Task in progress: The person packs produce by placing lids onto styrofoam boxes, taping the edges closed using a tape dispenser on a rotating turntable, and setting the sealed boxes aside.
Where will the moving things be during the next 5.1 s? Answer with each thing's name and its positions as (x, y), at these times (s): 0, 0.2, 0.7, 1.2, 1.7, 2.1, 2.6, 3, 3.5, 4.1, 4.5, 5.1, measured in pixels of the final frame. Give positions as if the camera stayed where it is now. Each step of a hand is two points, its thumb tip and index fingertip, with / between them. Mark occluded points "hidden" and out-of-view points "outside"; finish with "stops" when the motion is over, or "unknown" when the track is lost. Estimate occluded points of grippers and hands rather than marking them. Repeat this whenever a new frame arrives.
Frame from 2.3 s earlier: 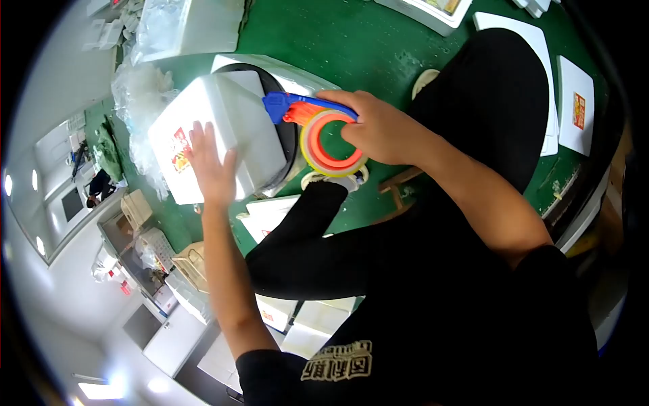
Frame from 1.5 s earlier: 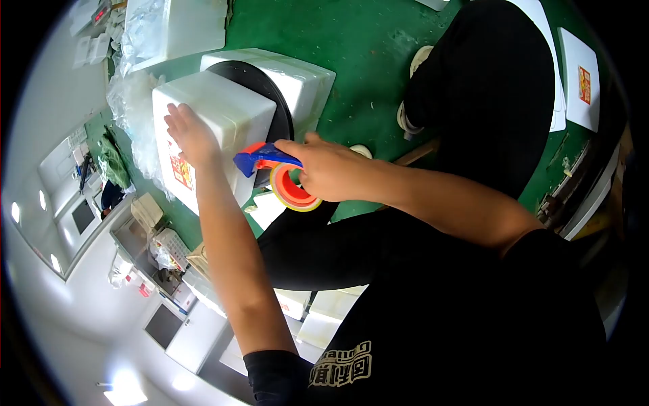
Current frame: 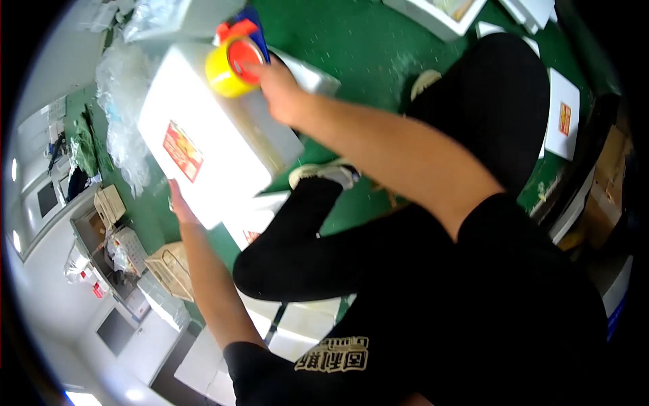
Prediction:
blue and orange tape dispenser with yellow tape: (237, 57) (204, 56) (221, 37) (202, 63) (303, 96) (280, 114) (277, 196) (281, 206) (185, 40) (205, 73) (264, 67) (332, 104)
sealed white styrofoam box with red label: (215, 137) (190, 136) (165, 139) (141, 119) (172, 149) (165, 138) (183, 140) (169, 142) (162, 169) (187, 148) (216, 156) (211, 102)
left hand: (172, 179)/(190, 163) (182, 195)/(186, 186) (199, 195)/(190, 182) (106, 139)/(108, 90) (83, 123)/(88, 130) (90, 213)/(89, 186) (110, 100)/(99, 82) (61, 183)/(58, 165) (166, 198)/(175, 179) (151, 158)/(132, 123) (155, 121)/(144, 108) (152, 118)/(143, 98)
right hand: (241, 64)/(242, 54) (209, 59)/(202, 52) (224, 44)/(214, 42) (211, 52)/(198, 45) (334, 93)/(304, 65) (314, 118)/(288, 81) (302, 194)/(272, 168) (288, 194)/(263, 192) (186, 55)/(164, 55) (212, 64)/(205, 55) (291, 63)/(264, 53) (364, 109)/(342, 80)

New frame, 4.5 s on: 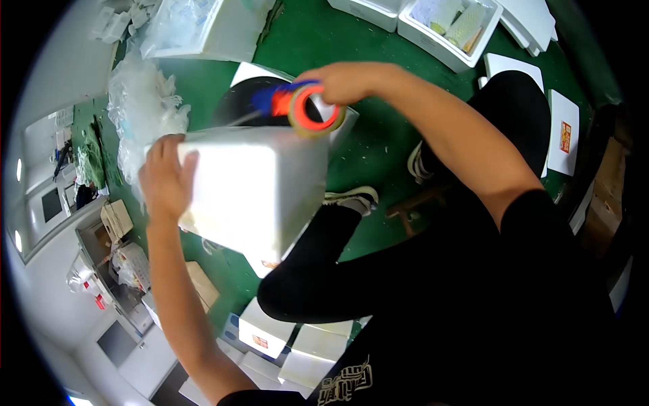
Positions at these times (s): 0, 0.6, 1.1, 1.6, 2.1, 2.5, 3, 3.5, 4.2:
blue and orange tape dispenser with yellow tape: (302, 106) (368, 148) (339, 188) (333, 217) (197, 44) (138, 138) (109, 321) (220, 376) (182, 316)
sealed white styrofoam box with red label: (256, 191) (245, 138) (247, 134) (240, 134) (222, 135) (204, 158) (180, 343) (245, 369) (243, 359)
left hand: (194, 153)/(179, 137) (195, 151)/(183, 129) (212, 120)/(192, 94) (185, 145)/(166, 121) (241, 210)/(241, 189) (204, 198)/(210, 195) (220, 378)/(200, 345) (273, 367)/(260, 354) (265, 354)/(254, 352)
right hand: (330, 106)/(300, 91) (396, 153)/(376, 124) (364, 191)/(342, 162) (341, 204)/(334, 196) (220, 49)/(216, 61) (234, 77)/(233, 83) (127, 320)/(129, 316) (219, 377)/(218, 368) (187, 322)/(189, 313)

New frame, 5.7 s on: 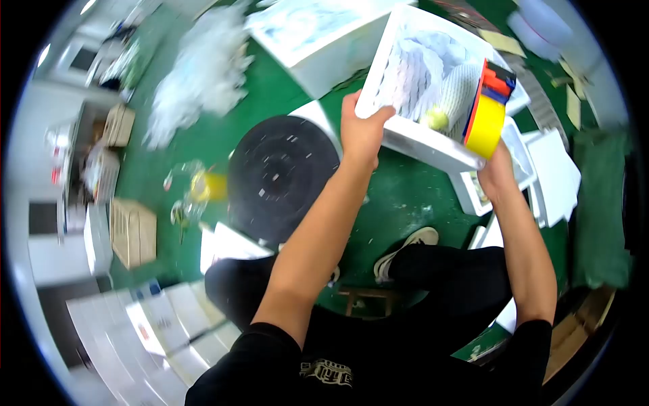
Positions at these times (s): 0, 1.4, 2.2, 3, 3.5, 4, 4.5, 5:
blue and orange tape dispenser with yellow tape: (489, 110) (282, 197) (316, 129) (333, 143) (326, 144) (335, 144) (369, 156) (489, 159)
white styrofoam box of produce: (434, 89) (221, 207) (314, 180) (297, 160) (295, 173) (297, 168) (251, 174) (251, 174)
white styrofoam lid with red label: (235, 247) (190, 201) (253, 177) (248, 178) (246, 179) (235, 180) (321, 193) (399, 170)
left hand: (389, 110)/(366, 97) (175, 277)/(152, 261) (219, 184)/(205, 177) (274, 155)/(258, 126) (272, 153)/(261, 125) (215, 165)/(199, 159) (221, 194)/(229, 192) (253, 156)/(254, 140)
right hand: (483, 122)/(471, 117) (264, 214)/(272, 174) (311, 149)/(303, 145) (324, 154)/(313, 150) (321, 160)/(311, 156) (321, 158)/(312, 152) (364, 169)/(331, 149) (461, 157)/(460, 153)

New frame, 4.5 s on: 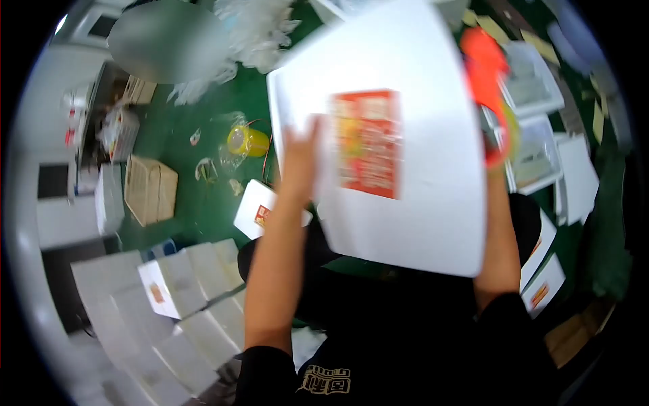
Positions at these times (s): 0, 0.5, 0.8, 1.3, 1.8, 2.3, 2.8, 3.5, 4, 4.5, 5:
blue and orange tape dispenser with yellow tape: (491, 101) (548, 134) (569, 147) (569, 141) (572, 144) (577, 156) (577, 153) (572, 147) (571, 142) (576, 154) (580, 169)
white styrofoam lid with red label: (390, 147) (452, 138) (476, 120) (462, 117) (465, 113) (472, 114) (471, 108) (464, 106) (461, 102) (471, 106) (472, 114)
small white plastic ice pack: hidden hidden (336, 75) (345, 70) (366, 84) (360, 89) (364, 84) (322, 72) (327, 61) stops
left hand: (307, 125)/(307, 128) (349, 91)/(345, 78) (321, 90)/(325, 69) (334, 89)/(340, 64) (347, 99)/(359, 77) (341, 95)/(331, 85) (350, 101)/(345, 78) (326, 94)/(309, 94) (331, 93)/(327, 67) (336, 101)/(329, 72) (348, 133)/(341, 105)
right hand: (487, 110)/(457, 90) (528, 128)/(524, 126) (557, 129)/(542, 134) (560, 129)/(539, 140) (565, 134)/(544, 142) (572, 143)/(553, 148) (571, 141)/(551, 146) (566, 135)/(546, 137) (564, 131)/(544, 137) (568, 143)/(553, 139) (567, 150)/(553, 152)

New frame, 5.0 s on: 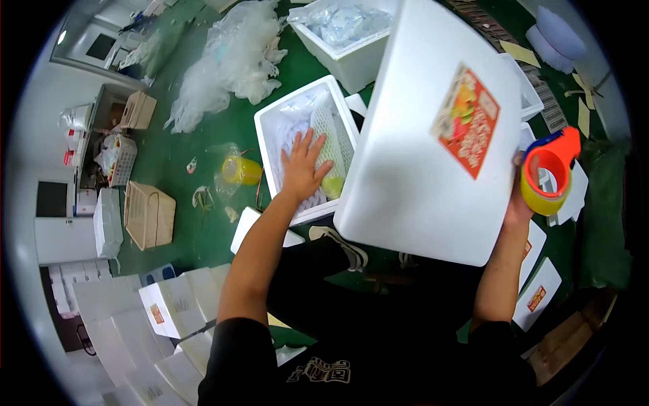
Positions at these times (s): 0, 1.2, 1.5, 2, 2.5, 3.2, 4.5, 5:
blue and orange tape dispenser with yellow tape: (549, 173) (376, 81) (307, 100) (357, 97) (389, 153) (377, 102) (402, 239) (374, 278)
white styrofoam box of produce: (306, 149) (306, 149) (320, 151) (342, 155) (360, 158) (357, 160) (348, 196) (358, 182)
white styrofoam lid with red label: (436, 137) (307, 143) (291, 155) (306, 152) (316, 146) (325, 143) (314, 167) (324, 155)
left hand: (328, 163)/(320, 138) (283, 195)/(294, 200) (272, 204)/(258, 196) (292, 159)/(280, 140) (314, 133)/(305, 114) (338, 150)/(341, 125) (340, 168)/(330, 135) (353, 129)/(318, 118)
right hand: (533, 157)/(519, 161) (361, 94)/(357, 92) (315, 110)/(316, 109) (348, 111)/(344, 110) (385, 162)/(383, 152) (390, 106)/(385, 89) (416, 251)/(413, 222) (385, 284)/(379, 257)

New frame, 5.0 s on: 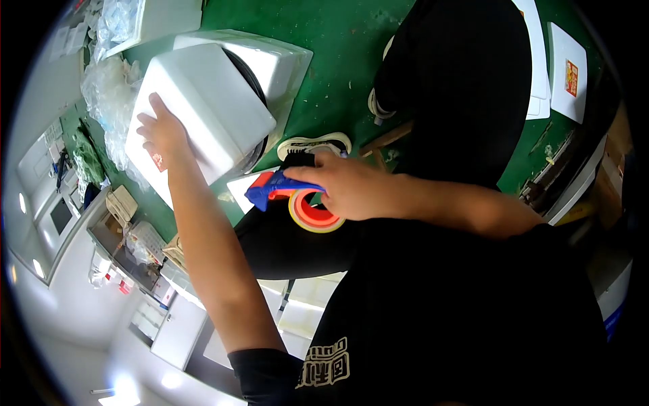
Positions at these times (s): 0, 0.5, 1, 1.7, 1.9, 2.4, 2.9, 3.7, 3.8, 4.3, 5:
blue and orange tape dispenser with yellow tape: (302, 199) (355, 166) (273, 205) (169, 39) (138, 29) (198, 5) (223, 6) (104, 59) (112, 54) (227, 60) (132, 49)
white styrofoam box of produce: (223, 110) (220, 110) (220, 105) (192, 115) (190, 117) (181, 99) (181, 86) (173, 98) (176, 99) (180, 106) (107, 172)
white styrofoam lid with red label: (170, 132) (169, 132) (167, 133) (166, 147) (166, 143) (154, 132) (140, 94) (138, 98) (136, 98) (150, 134) (159, 191)
left hand: (154, 96)/(141, 116) (151, 94)/(140, 118) (150, 94)/(140, 117) (173, 163)/(150, 153) (175, 162)/(150, 152) (135, 128)/(124, 121) (192, 123)/(154, 83) (185, 116)/(158, 84) (186, 113)/(158, 86) (136, 104)/(118, 96) (154, 225)/(141, 207)
right hand: (324, 193)/(290, 171) (384, 162)/(351, 132) (288, 184)/(280, 179) (172, 43)/(168, 38) (141, 37)/(133, 40) (199, 14)/(195, 11) (227, 9)/(218, 9) (108, 63)/(104, 67) (116, 61)/(113, 64) (215, 75)/(217, 68) (135, 73)/(126, 77)

